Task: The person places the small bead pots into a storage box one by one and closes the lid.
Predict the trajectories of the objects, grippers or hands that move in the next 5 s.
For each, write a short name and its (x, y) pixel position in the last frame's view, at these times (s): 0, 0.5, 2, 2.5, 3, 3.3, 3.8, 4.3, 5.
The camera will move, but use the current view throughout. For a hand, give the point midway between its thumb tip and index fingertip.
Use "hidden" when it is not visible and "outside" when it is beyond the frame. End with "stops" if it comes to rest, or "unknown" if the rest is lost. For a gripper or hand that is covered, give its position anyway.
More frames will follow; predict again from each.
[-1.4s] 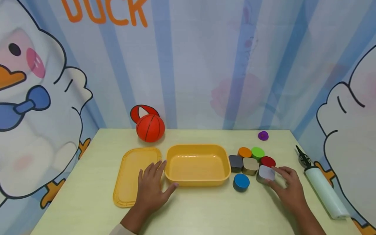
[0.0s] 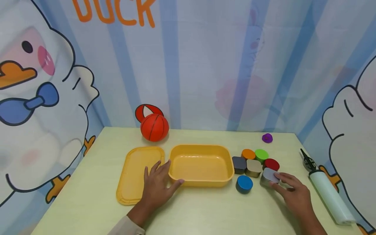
silver square bead pot: (270, 178) (272, 170) (216, 147) (201, 151) (191, 154) (186, 155) (181, 158) stops
right hand: (265, 173) (268, 166) (217, 145) (203, 148) (193, 150) (189, 151) (184, 154) stops

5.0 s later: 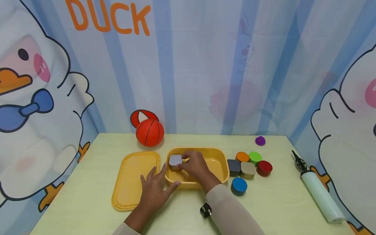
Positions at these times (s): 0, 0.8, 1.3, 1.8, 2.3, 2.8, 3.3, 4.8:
right hand: (179, 159) (183, 155) (199, 148) (217, 150) (233, 155) (243, 160) stops

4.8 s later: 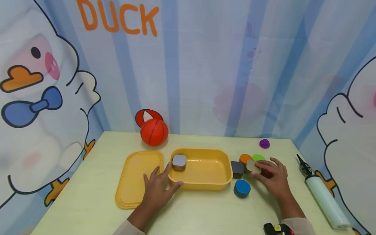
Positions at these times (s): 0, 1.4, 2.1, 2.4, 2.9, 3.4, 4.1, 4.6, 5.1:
beige square bead pot: (253, 168) (227, 155) (207, 161) (197, 165) (190, 170) (186, 173) (184, 173) (180, 173) (178, 172)
right hand: (248, 164) (225, 153) (207, 157) (197, 162) (190, 167) (186, 170) stops

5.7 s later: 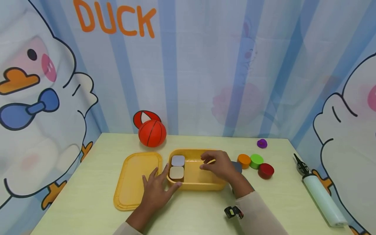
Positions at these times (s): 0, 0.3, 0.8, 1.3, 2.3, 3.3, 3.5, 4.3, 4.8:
dark gray square bead pot: (237, 166) (237, 166) (237, 166) (237, 166) (235, 169) (235, 168) (236, 167) (239, 159) (231, 154)
right hand: (200, 158) (209, 156) (225, 156) (234, 159) (231, 165) (233, 165) (234, 163) (236, 157) (230, 151)

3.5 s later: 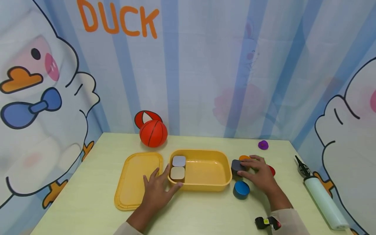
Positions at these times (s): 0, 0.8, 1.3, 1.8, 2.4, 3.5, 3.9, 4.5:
dark gray square bead pot: (237, 168) (240, 160) (233, 155) (221, 155) (208, 156) (194, 163) stops
right hand: (235, 164) (238, 158) (231, 152) (219, 152) (207, 154) (194, 159) stops

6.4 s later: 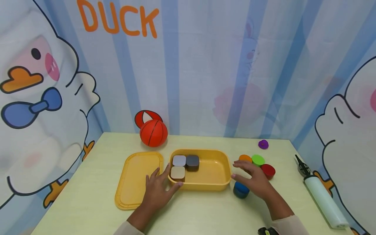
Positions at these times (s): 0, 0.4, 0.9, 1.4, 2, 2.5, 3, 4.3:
blue round bead pot: (241, 190) (241, 190) (241, 190) (242, 188) (243, 188) (248, 177) (245, 167) (207, 167)
right hand: (228, 165) (233, 173) (236, 177) (236, 181) (237, 180) (243, 171) (243, 163) (206, 162)

